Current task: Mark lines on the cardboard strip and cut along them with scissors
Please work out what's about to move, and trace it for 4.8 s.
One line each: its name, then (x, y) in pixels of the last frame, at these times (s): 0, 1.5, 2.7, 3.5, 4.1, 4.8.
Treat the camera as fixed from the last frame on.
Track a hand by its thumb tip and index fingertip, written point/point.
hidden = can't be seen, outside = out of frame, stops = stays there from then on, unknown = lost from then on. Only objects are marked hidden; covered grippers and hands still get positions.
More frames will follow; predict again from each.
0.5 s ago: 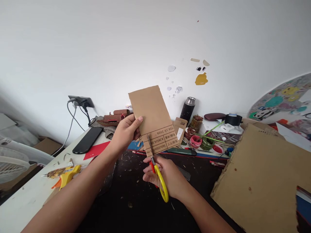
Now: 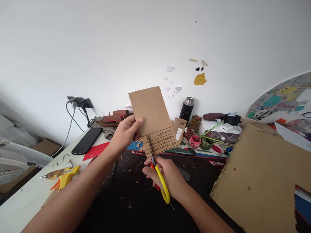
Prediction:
printed brown cardboard piece: (152, 120) (154, 123) (155, 124) (154, 124) (153, 123) (147, 115)
scissors with yellow and red handles: (155, 169) (159, 169) (159, 171) (158, 169) (158, 168) (177, 153)
right hand: (130, 168)/(134, 164) (135, 163)/(140, 169) (141, 161)/(141, 168) (135, 164)/(140, 168) (136, 163)/(140, 167) (160, 140)/(153, 145)

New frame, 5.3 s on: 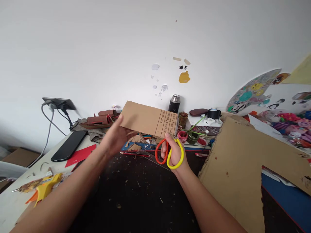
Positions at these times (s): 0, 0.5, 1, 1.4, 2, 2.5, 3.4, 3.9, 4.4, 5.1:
printed brown cardboard piece: (149, 120) (140, 130) (142, 132) (126, 104) (121, 99) (121, 99) (123, 101) (126, 103) (133, 109) (135, 110)
scissors with yellow and red handles: (171, 144) (169, 144) (172, 139) (155, 154) (148, 160) (147, 160) (146, 161) (151, 158) (153, 156) (153, 156)
left hand: (116, 114)/(122, 119) (116, 123)/(113, 114) (122, 134)/(121, 134) (119, 116)/(116, 117) (106, 113)/(107, 114) (104, 112)/(106, 111) (105, 113)/(107, 113) (109, 114)/(110, 117) (118, 119)/(118, 119) (119, 120)/(119, 121)
right hand: (154, 130)/(155, 149) (150, 134)/(153, 152) (159, 129)/(153, 138) (135, 147)/(134, 152) (122, 167)/(126, 157) (119, 173)/(125, 156) (120, 176)/(124, 154) (128, 154)/(130, 155) (132, 149)/(133, 154) (132, 149)/(134, 154)

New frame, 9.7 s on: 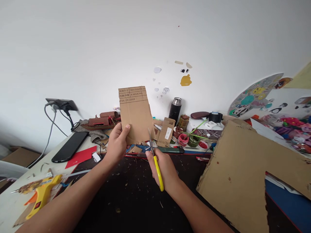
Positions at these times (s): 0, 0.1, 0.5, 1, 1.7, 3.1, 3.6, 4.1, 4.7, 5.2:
printed brown cardboard piece: (136, 115) (136, 115) (136, 115) (135, 114) (123, 122) (155, 107) (152, 108) (151, 108) (151, 108) (148, 111)
scissors with yellow and red handles: (155, 159) (155, 159) (156, 158) (156, 157) (151, 161) (167, 148) (165, 149) stops
clear plastic ruler: hidden hidden hidden hidden hidden hidden (141, 148) (135, 149) (135, 154) (135, 185)
left hand: (122, 124)/(121, 127) (121, 124)/(121, 127) (121, 124)/(120, 128) (127, 127)/(121, 131) (117, 135)/(113, 137) (130, 152)/(133, 153) (126, 145)/(123, 146) (112, 135)/(109, 137) (128, 159)/(133, 145) (120, 182)/(124, 172)
right hand: (135, 151)/(138, 159) (137, 150)/(139, 159) (139, 150)/(141, 159) (135, 151)/(139, 159) (129, 157)/(134, 160) (150, 138)/(147, 147) (148, 139)/(145, 148) (148, 140)/(145, 149) (148, 140)/(146, 149) (144, 141)/(145, 151)

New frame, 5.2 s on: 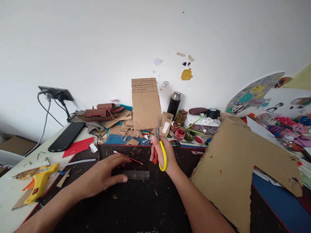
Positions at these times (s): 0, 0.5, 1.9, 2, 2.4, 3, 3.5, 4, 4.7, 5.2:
printed brown cardboard piece: (146, 104) (142, 105) (136, 106) (136, 106) (135, 107) (136, 104) (138, 104) (138, 104) (137, 104) (135, 105)
scissors with yellow and red handles: (159, 143) (157, 144) (154, 146) stops
clear plastic ruler: (131, 175) (129, 176) (133, 131) (133, 131) (133, 131) (133, 130) (135, 126) (134, 129) (134, 128) (132, 122)
left hand: (117, 172)/(121, 163) (112, 172)/(109, 175) (116, 128)/(116, 118) (116, 127)/(116, 118) (120, 128)/(119, 126) (120, 125)/(114, 123) (120, 127)/(117, 121) (117, 130)/(116, 119) (117, 129)/(115, 115) (115, 124)/(114, 110)
right hand: (142, 134)/(142, 144) (139, 137)/(141, 146) (136, 140)/(138, 149) (135, 140)/(138, 149) (134, 141)/(137, 149) (134, 142)/(137, 149) (135, 142)/(138, 149) (134, 142)/(139, 149) stops

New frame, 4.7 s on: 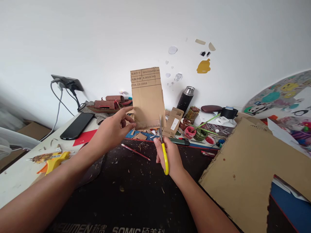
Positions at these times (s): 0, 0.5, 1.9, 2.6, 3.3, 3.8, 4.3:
printed brown cardboard piece: (148, 98) (146, 98) (147, 99) (147, 99) (146, 99) (159, 97) (152, 97)
clear plastic ruler: (143, 124) (142, 117) (142, 116) (142, 117) (141, 116) (132, 121) (143, 155)
left hand: (125, 123)/(124, 108) (124, 117)/(123, 103) (124, 116)/(124, 102) (122, 116)/(124, 102) (123, 116)/(124, 102) (115, 118)/(116, 109) (134, 142)/(139, 135)
right hand: (141, 138)/(145, 145) (141, 138)/(144, 145) (143, 138)/(145, 145) (142, 138)/(145, 146) (142, 139)/(145, 146) (152, 131)/(151, 141) (146, 135)/(147, 144)

